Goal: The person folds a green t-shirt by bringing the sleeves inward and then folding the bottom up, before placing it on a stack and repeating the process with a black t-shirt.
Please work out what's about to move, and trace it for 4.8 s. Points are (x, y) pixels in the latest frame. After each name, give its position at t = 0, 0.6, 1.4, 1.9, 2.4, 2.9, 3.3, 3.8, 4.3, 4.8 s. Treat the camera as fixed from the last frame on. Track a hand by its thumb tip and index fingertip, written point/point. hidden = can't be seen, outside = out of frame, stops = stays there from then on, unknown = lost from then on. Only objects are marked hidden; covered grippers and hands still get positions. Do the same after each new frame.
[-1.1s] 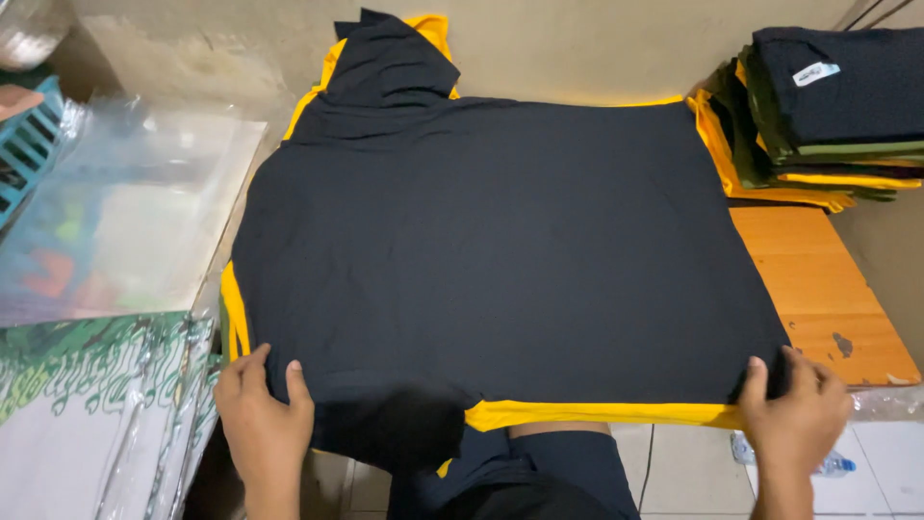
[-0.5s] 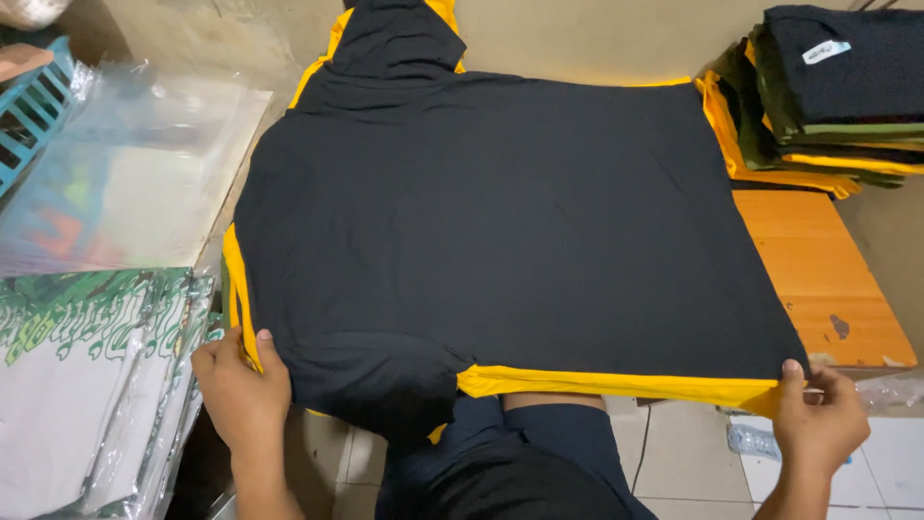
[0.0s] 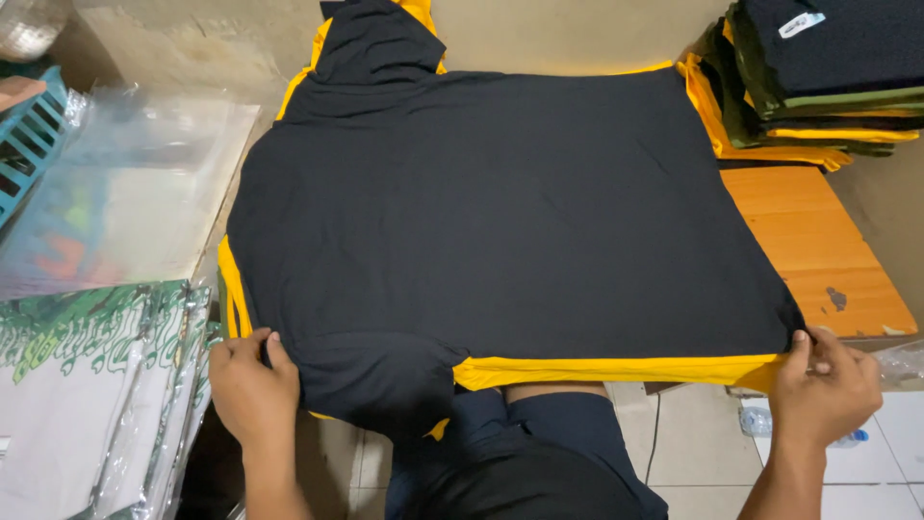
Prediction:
black t-shirt: (484, 217) (483, 222) (481, 207) (481, 171) (476, 161) stops
left hand: (270, 341)/(265, 330) (227, 346)/(224, 328) (242, 302)/(237, 310) (290, 150)/(281, 146) (310, 125)/(302, 123) (312, 144)/(293, 135) (270, 216)/(246, 209) (215, 249)/(220, 243) (301, 218)/(303, 189) (475, 215)/(479, 185)
right hand: (806, 337)/(813, 328) (840, 344)/(848, 334) (831, 263)/(832, 261) (754, 155)/(756, 156) (721, 136)/(729, 139) (722, 146)/(730, 148) (733, 178)/(747, 179) (782, 200)/(781, 188) (719, 197)/(727, 184) (574, 205)/(570, 171)

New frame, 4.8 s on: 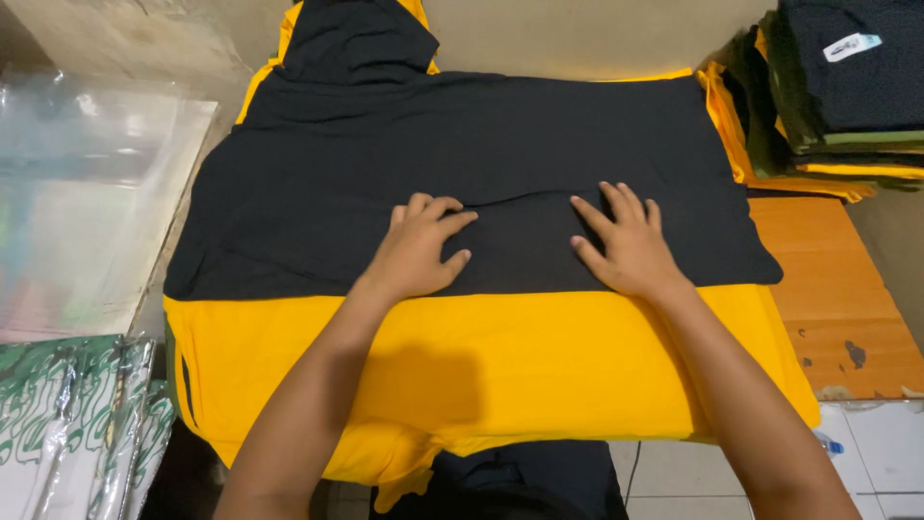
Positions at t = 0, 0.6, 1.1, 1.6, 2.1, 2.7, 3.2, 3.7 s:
left hand: (465, 254)/(471, 219) (266, 203)/(248, 198) (221, 198)/(217, 195) (258, 208)/(246, 201) (243, 210)/(234, 203) (240, 198)/(221, 201) (217, 221)/(193, 221) (346, 219)/(316, 204)
right hand: (576, 242)/(574, 202) (386, 255)/(366, 241) (416, 139)/(422, 137) (402, 140)/(428, 126) (418, 160)/(421, 148) (416, 174)/(415, 161) (415, 170)/(417, 160) (355, 127)/(370, 115)

